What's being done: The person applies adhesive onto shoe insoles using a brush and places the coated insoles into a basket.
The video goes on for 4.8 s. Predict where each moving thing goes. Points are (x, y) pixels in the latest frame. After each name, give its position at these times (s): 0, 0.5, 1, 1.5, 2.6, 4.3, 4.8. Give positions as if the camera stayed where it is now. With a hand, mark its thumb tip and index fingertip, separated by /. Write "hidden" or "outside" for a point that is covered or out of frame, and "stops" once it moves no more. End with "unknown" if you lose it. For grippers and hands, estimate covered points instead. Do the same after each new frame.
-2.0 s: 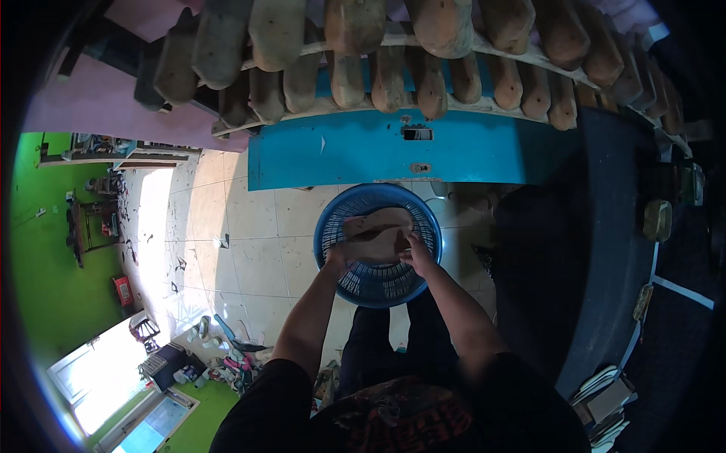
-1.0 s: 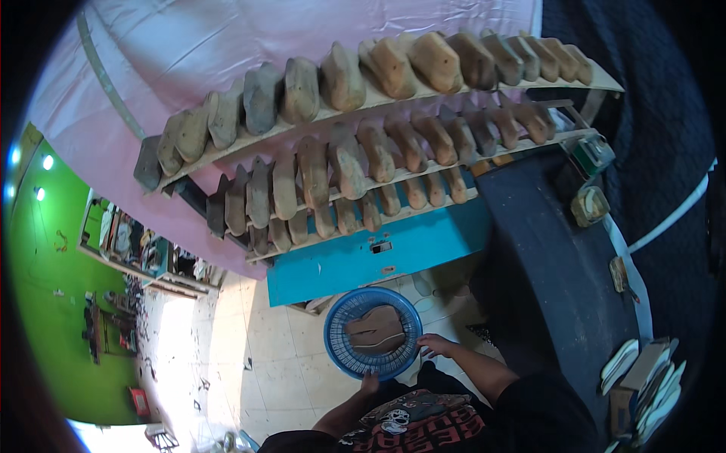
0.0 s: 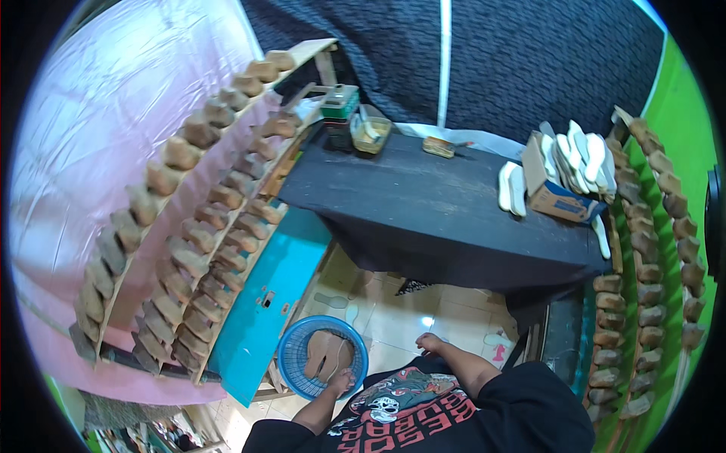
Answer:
white insole with pink underside: (518, 190) (518, 190) (518, 190) (518, 190) (519, 189) (426, 183) (429, 178)
left hand: (350, 371)/(352, 371) (383, 329)/(387, 327) (463, 224)/(467, 222) (494, 211)/(501, 210) (510, 207)/(504, 202) (415, 177)/(434, 185) (419, 171)/(438, 183)
right hand: (415, 340)/(415, 341) (452, 297)/(446, 297) (524, 222)/(521, 222) (524, 231)/(523, 233) (511, 220)/(520, 217) (467, 151)/(470, 158) (472, 145)/(467, 147)

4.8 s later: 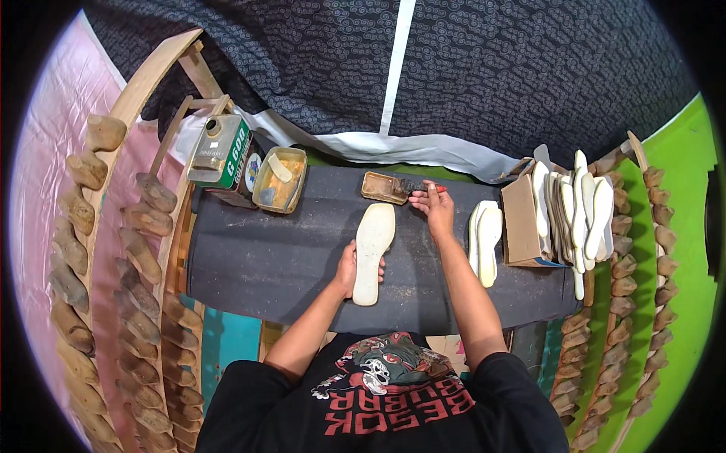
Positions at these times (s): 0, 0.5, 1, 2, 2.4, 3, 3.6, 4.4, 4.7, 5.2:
white insole with pink underside: (371, 251) (371, 245) (364, 238) (376, 241) (367, 241) (375, 247) (371, 251) (374, 251) (365, 251) (356, 249)
red-handled glue brush: (417, 187) (422, 183) (418, 182) (395, 196) (409, 188) (402, 193) (380, 218) (389, 194) (358, 256) (357, 267)
left hand: (355, 239)/(384, 249) (356, 230)/(390, 244) (348, 223)/(383, 234) (359, 225)/(386, 231) (359, 226)/(379, 227) (363, 222)/(392, 230) (358, 225)/(392, 236) (358, 227)/(390, 237) (348, 228)/(382, 234) (337, 226)/(372, 228)
right hand: (431, 183)/(423, 181) (434, 184)/(426, 178) (430, 186)/(424, 179) (403, 193)/(402, 186) (425, 183)/(421, 179) (413, 187)/(412, 183) (386, 216)/(389, 208) (394, 198)/(395, 189) (368, 247)/(367, 238) (371, 257)/(370, 248)

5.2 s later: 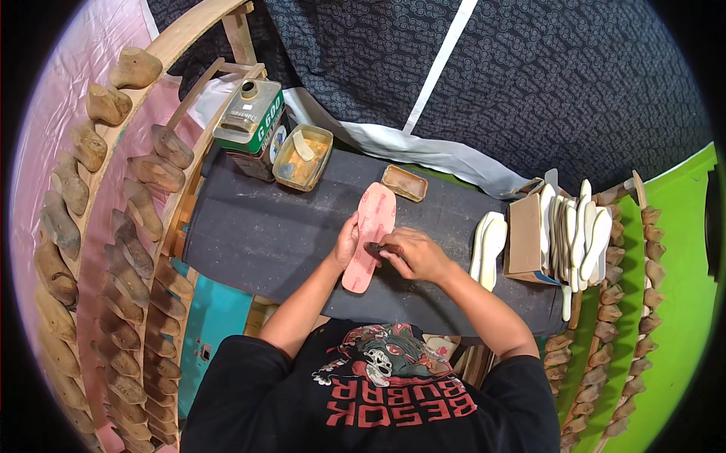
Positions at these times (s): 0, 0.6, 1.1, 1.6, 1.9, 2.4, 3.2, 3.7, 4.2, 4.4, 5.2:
white insole with pink underside: (370, 237) (369, 242) (364, 232) (366, 221) (379, 219) (384, 224) (382, 224) (388, 232) (380, 229) (380, 233) (369, 216)
red-handled glue brush: (383, 249) (392, 235) (431, 171) (441, 162) (417, 184) (426, 179) (415, 194) (416, 181) (393, 207) (413, 175) (433, 163)
left hand: (355, 210)/(388, 219) (357, 216)/(388, 227) (348, 213)/(381, 211) (352, 203)/(381, 202) (363, 201)/(393, 207) (369, 203)/(398, 214) (369, 204)/(397, 211) (375, 210)/(401, 220) (369, 210)/(394, 216) (368, 214)/(393, 222) (358, 203)/(384, 201)
right hand: (390, 244)/(391, 235) (396, 235)/(397, 226) (434, 168)/(436, 168) (446, 161)/(447, 161) (425, 184)/(426, 177) (423, 186)/(428, 179) (414, 200)/(418, 192) (414, 187)/(417, 179) (393, 209)/(396, 201) (416, 174)/(417, 170) (437, 164)/(438, 162)

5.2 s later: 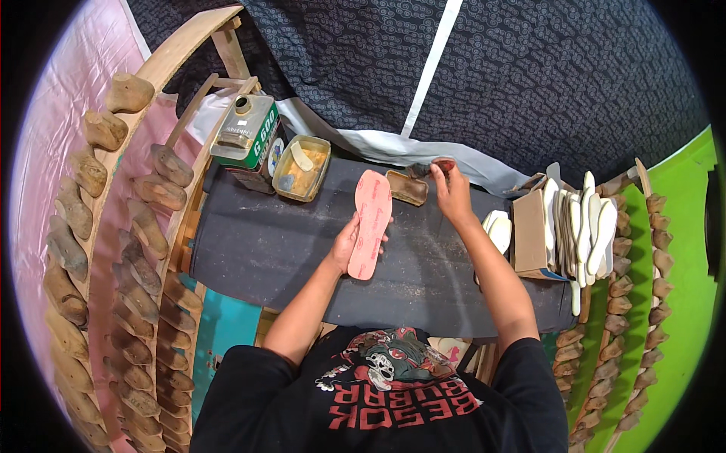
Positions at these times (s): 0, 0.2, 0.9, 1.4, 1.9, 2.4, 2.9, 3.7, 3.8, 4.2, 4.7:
white insole with pink underside: (370, 224) (375, 215) (381, 207) (390, 213) (390, 212) (383, 208) (379, 206) (384, 205) (392, 208) (384, 212) (385, 224)
red-handled glue brush: (430, 168) (418, 179) (403, 220) (412, 207) (405, 232) (388, 276) (390, 245) (400, 253) (416, 218) (405, 242) (408, 224)
left hand: (358, 212)/(384, 208) (360, 200)/(385, 198) (366, 192)/(392, 188) (375, 196)/(403, 194) (377, 198)/(405, 197) (366, 192)/(395, 188) (365, 192)/(395, 188) (367, 193)/(396, 187) (376, 195)/(404, 189) (369, 202)/(396, 198) (369, 214)/(399, 212)
right hand: (434, 169)/(435, 166) (423, 182)/(424, 174) (402, 228)/(404, 215) (409, 216)/(414, 203) (406, 237)/(406, 224) (388, 276)/(388, 263) (396, 242)/(400, 230) (401, 253)/(403, 240) (416, 221)/(420, 209) (414, 236)/(413, 229) (415, 222)/(418, 213)

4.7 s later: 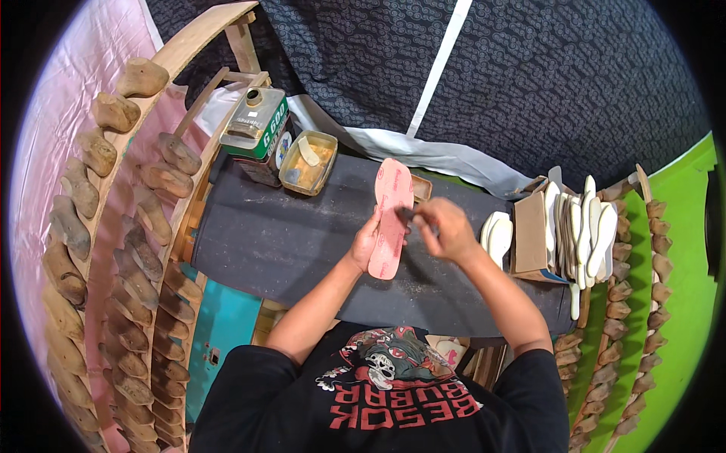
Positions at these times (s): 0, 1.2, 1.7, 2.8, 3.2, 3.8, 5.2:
white insole with pink underside: (390, 219) (375, 230) (393, 244) (405, 323) (349, 378) (311, 421) (278, 393)
red-handled glue brush: (415, 214) (436, 183) (430, 190) stops
left hand: (376, 208)/(404, 207) (362, 218)/(387, 214) (381, 231)/(407, 231) (374, 339)/(393, 340) (324, 397)/(346, 389) (292, 439)/(301, 432) (280, 408)/(269, 401)
right hand: (420, 215)/(424, 206) (447, 175)/(440, 181) (451, 201)/(442, 208) (429, 265)/(411, 280) (344, 332)/(349, 348) (314, 389)/(314, 393) (290, 378)/(279, 376)

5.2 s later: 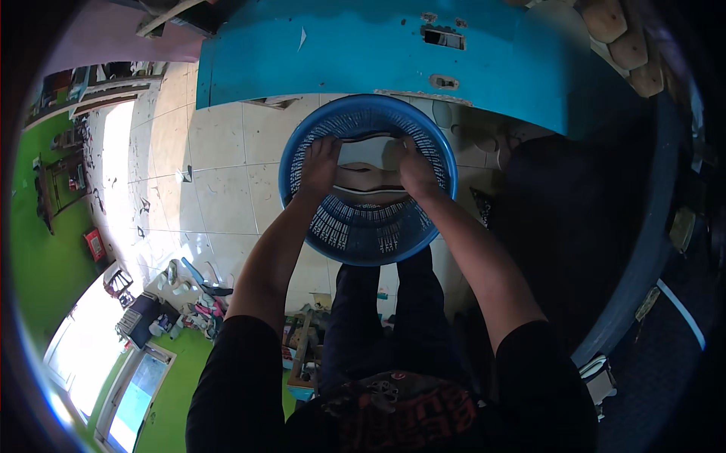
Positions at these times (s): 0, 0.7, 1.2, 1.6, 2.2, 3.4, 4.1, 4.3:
cream white insole: (587, 369) (587, 369) (587, 369) (587, 369) (587, 369) (586, 369) (589, 351) (598, 347)
left hand: (333, 161)/(339, 139) (327, 222)/(329, 191) (331, 251)/(340, 238) (368, 192)/(377, 179) (504, 320)/(508, 317) (593, 350)/(590, 351) (589, 352)/(596, 335) (596, 353)/(594, 342)
right hand: (405, 165)/(399, 146) (428, 248)/(419, 237) (426, 282)/(429, 275) (425, 294)/(427, 289) (460, 309)/(459, 305) (574, 374)/(576, 373) (583, 363)/(587, 364) (589, 367)/(595, 368)

